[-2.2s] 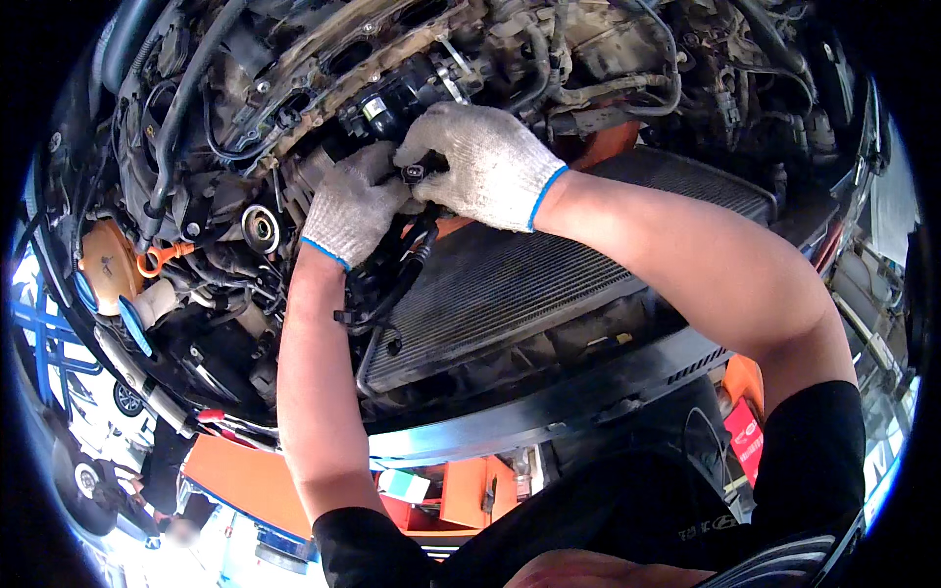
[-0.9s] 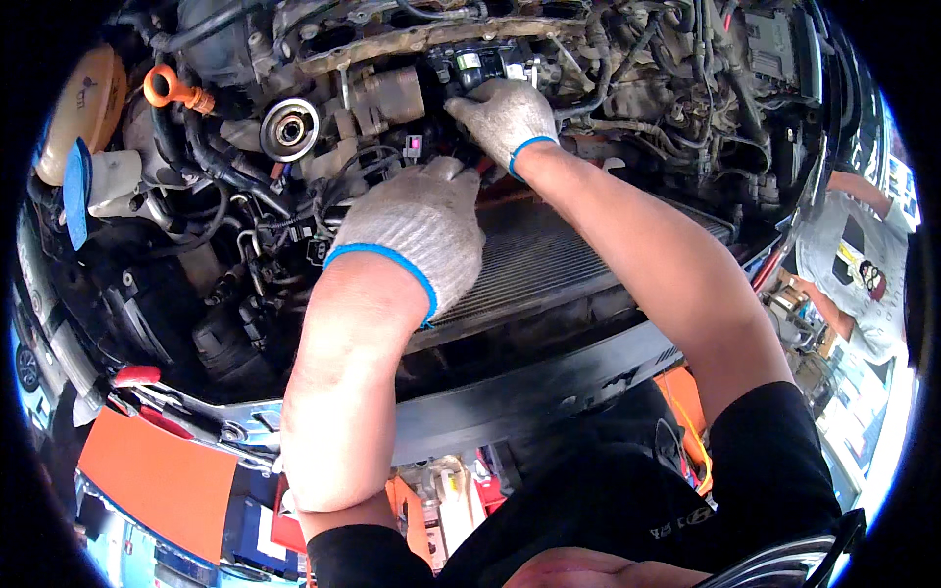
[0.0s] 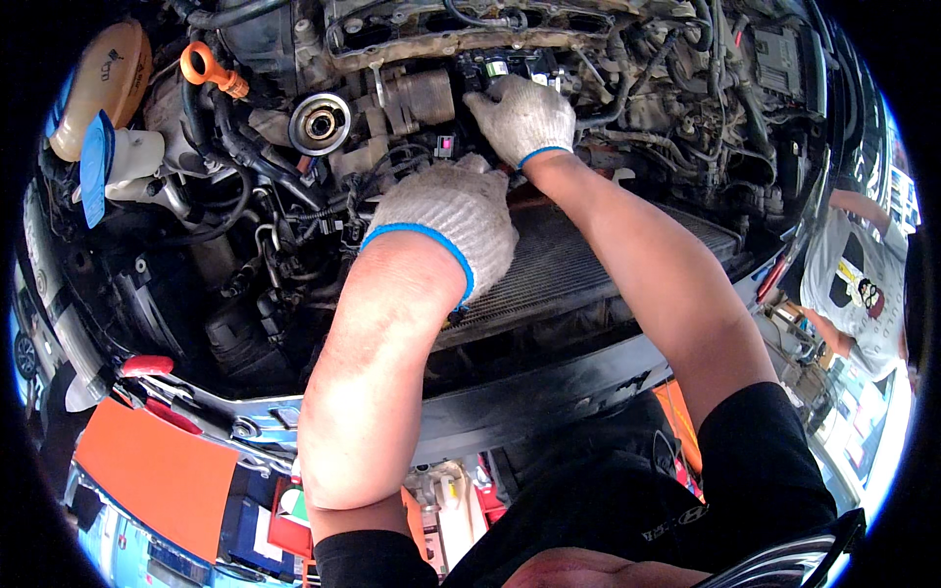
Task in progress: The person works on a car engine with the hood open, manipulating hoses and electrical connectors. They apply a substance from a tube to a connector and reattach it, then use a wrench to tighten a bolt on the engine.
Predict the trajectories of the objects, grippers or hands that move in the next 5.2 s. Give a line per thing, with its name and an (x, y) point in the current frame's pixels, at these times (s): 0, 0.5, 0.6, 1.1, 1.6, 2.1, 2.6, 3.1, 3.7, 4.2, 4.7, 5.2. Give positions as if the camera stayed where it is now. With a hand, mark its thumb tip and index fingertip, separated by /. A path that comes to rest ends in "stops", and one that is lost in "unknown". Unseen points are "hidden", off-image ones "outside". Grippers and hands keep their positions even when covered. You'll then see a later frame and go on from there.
branched rubber coolant hose: (600, 119) (600, 119) (600, 119) (600, 119) (600, 119) (600, 119) (600, 119) (600, 119) (600, 119) (600, 119) (545, 150) (535, 143)
left hand: (500, 222)/(482, 183) (501, 223)/(481, 182) (500, 223)/(479, 182) (502, 226)/(476, 182) (500, 228)/(474, 183) (500, 228)/(475, 179) (487, 222)/(461, 157) (480, 119)/(435, 110) (558, 228)/(521, 227) (637, 250)/(619, 250) (661, 256)/(648, 255) (658, 251)/(642, 250)
right hand: (471, 99)/(495, 100) (469, 94)/(491, 98) (468, 92)/(488, 98) (469, 103)/(493, 96) (465, 98)/(484, 100) (462, 94)/(476, 98) (587, 169)/(590, 159) (638, 221)/(635, 214) (621, 245)/(621, 233) (653, 232)/(636, 214) (569, 129)/(566, 111) (560, 121)/(556, 108)

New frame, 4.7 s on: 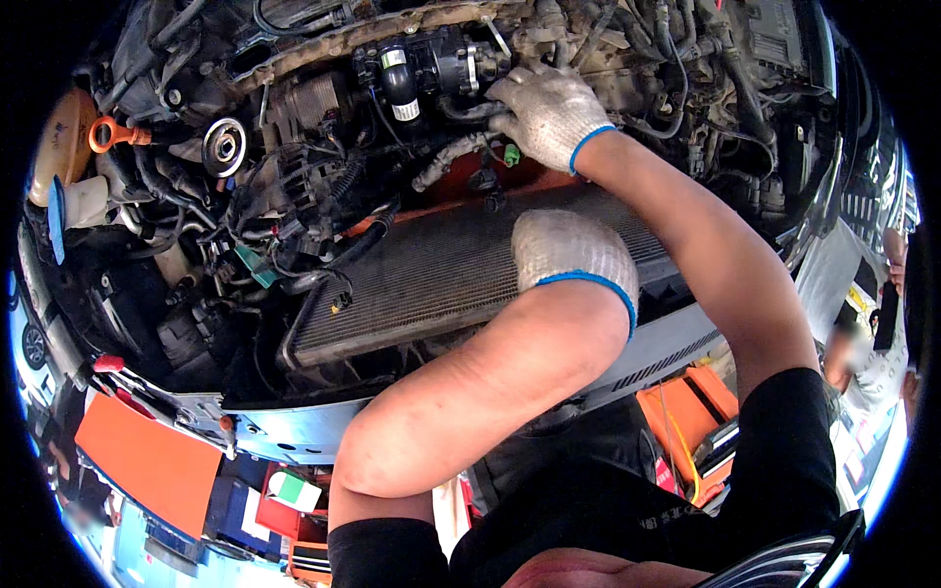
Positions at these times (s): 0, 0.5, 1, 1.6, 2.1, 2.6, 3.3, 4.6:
branched rubber coolant hose: (478, 140) (465, 133) (456, 142) (480, 138) (482, 138) (481, 135) (486, 134) (462, 121)
left hand: (599, 263)/(589, 260) (593, 257)/(580, 254) (369, 150)/(368, 136) (388, 143)/(386, 127) (385, 124)/(388, 115) (386, 134)/(393, 114) (397, 143)/(390, 118) (389, 115)/(372, 92)
right hand: (503, 115)/(502, 94) (492, 106)/(490, 92) (493, 113)/(477, 92) (542, 112)/(531, 104) (540, 107)/(531, 95) (547, 98)/(530, 84) (549, 98)/(538, 89) (514, 92)/(509, 70)

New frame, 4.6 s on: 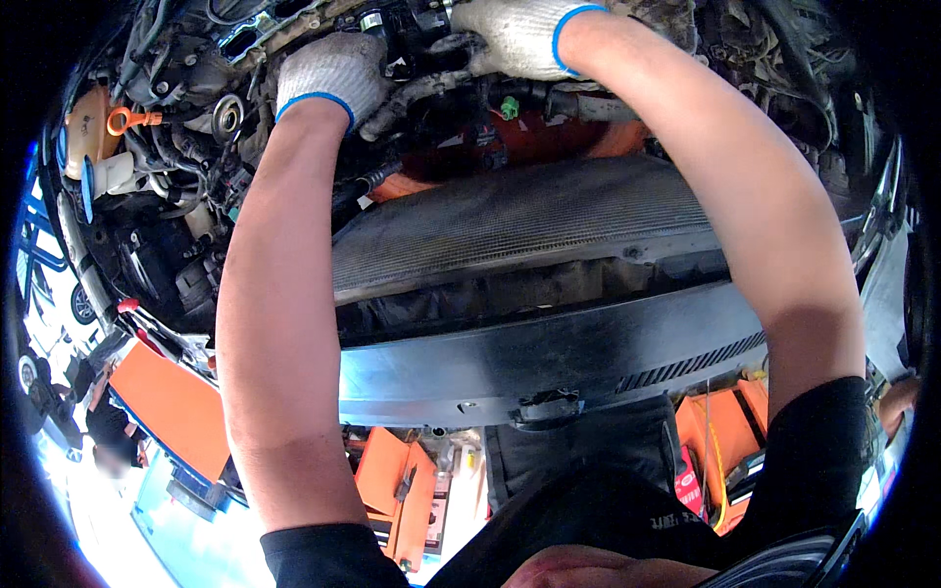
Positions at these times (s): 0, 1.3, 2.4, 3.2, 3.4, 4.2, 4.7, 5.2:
branched rubber coolant hose: (456, 76) (455, 90) (504, 103) (482, 116) (470, 119) (471, 112) (474, 114) (501, 100)
left hand: (383, 77)/(368, 58) (366, 130)/(365, 116) (472, 47)/(456, 63) (452, 81)/(446, 80) (410, 85)/(441, 65) (427, 63)/(424, 65) (403, 72)/(423, 63) (446, 52)/(465, 53)
right hand: (499, 38)/(499, 18) (475, 58)/(474, 43) (540, 66)/(525, 56) (513, 60)/(499, 54) (512, 59)/(499, 56) (509, 46)/(489, 48) (510, 49)/(490, 46) (548, 61)/(531, 60)

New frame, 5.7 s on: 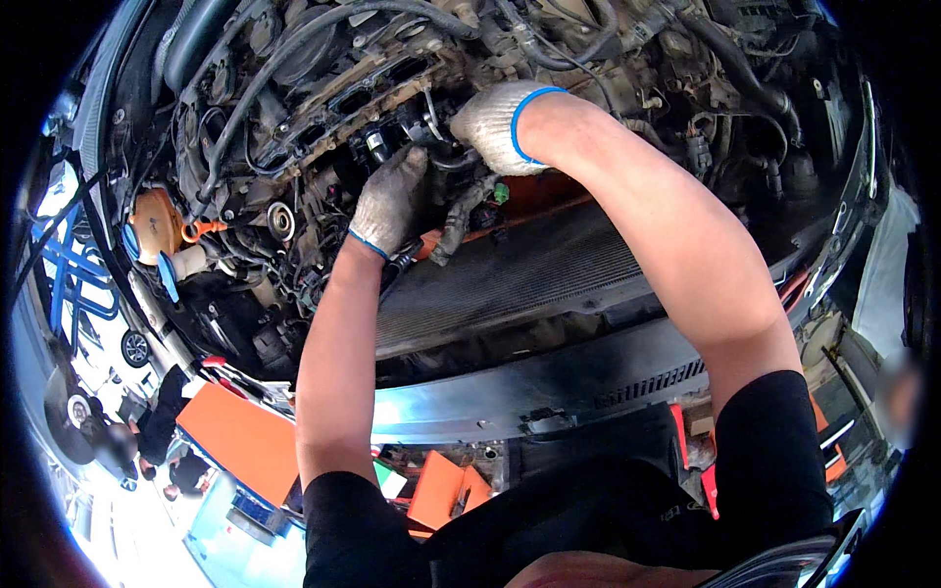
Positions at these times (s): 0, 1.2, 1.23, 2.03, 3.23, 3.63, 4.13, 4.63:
bundled white work gloves: hidden hidden hidden hidden (206, 468) (222, 484) (235, 495) (251, 489)
left hand: (428, 159)/(439, 150) (391, 501)/(392, 479) (391, 500)/(392, 478) (285, 494)/(284, 481) (211, 474)/(203, 469) (223, 483)/(220, 483) (240, 502)/(238, 497) (247, 494)/(253, 490)
right hand: (507, 146)/(489, 141) (360, 488)/(379, 486) (361, 482)/(379, 480) (268, 471)/(277, 458) (199, 464)/(201, 463) (220, 489)/(224, 489) (228, 495)/(232, 493) (229, 481)/(230, 477)

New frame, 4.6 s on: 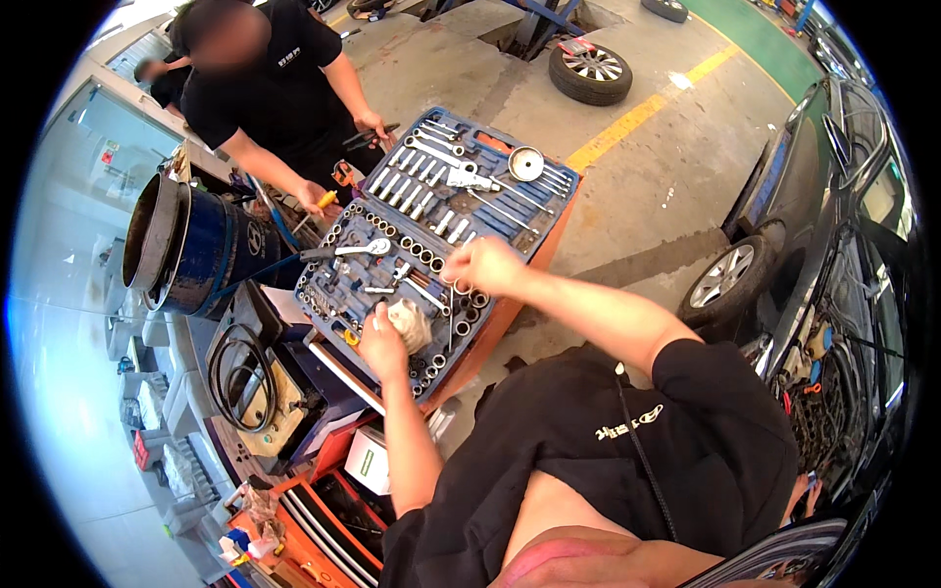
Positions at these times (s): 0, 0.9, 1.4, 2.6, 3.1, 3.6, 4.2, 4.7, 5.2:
silver sealant tube: hidden (460, 266) (627, 368) (651, 393) (643, 380) (500, 395) (497, 351) (577, 348) (577, 347)
small white tube cap: hidden hidden (648, 382) (672, 411) (661, 398) (550, 310) hidden hidden hidden
left hand: (381, 310)/(384, 320) (458, 305)/(461, 290) (632, 353)/(637, 359) (644, 365)/(649, 378) (642, 358)/(650, 370) (484, 382)/(503, 378) (467, 330)/(503, 338) (566, 317)/(583, 333) (569, 317)/(580, 332)
right hand: (440, 278)/(444, 277) (477, 280)/(472, 252) (661, 373)/(643, 398) (668, 419)/(676, 414) (665, 399)/(658, 402) (548, 313)/(549, 303) (570, 364)/(545, 346) (626, 416)/(605, 366) (624, 428)/(606, 373)

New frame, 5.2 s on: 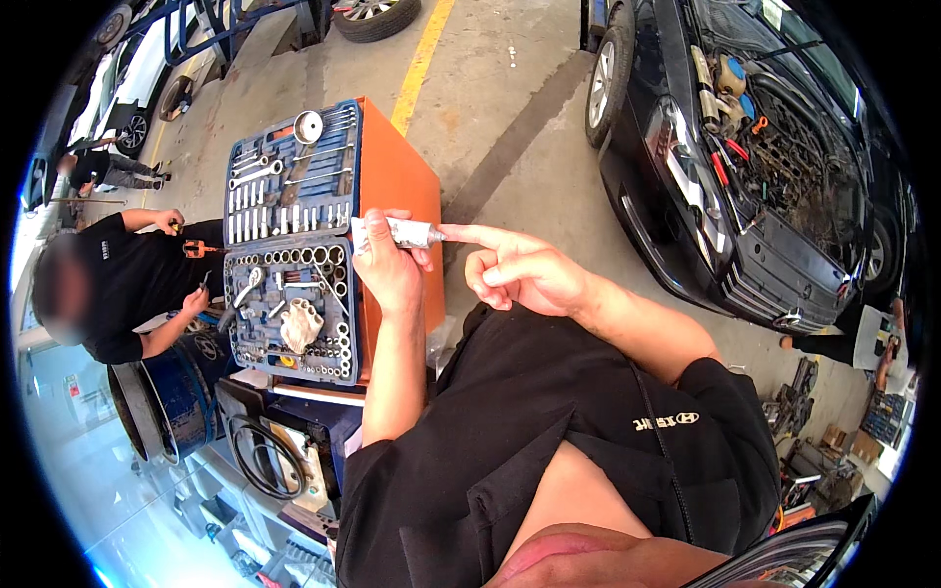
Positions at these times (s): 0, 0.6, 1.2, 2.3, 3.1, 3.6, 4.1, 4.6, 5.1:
silver sealant tube: (403, 232) (394, 244) (386, 245) (391, 241) (375, 223) (282, 206) hidden hidden hidden
left hand: (367, 214)/(400, 218) (356, 221)/(389, 228) (348, 225)/(380, 230) (359, 217)/(381, 221) (347, 203)/(365, 221) (289, 190)/(302, 221) (325, 182)/(305, 186) (660, 288)/(654, 277) (782, 265)/(782, 259)
right hand: (489, 274)/(445, 234) (479, 287)/(433, 247) (473, 288)/(426, 249) (472, 271)/(430, 243) (471, 254)/(433, 232) (518, 217)/(477, 203) (660, 223)/(615, 208) (759, 327)/(752, 312) (815, 316)/(807, 304)

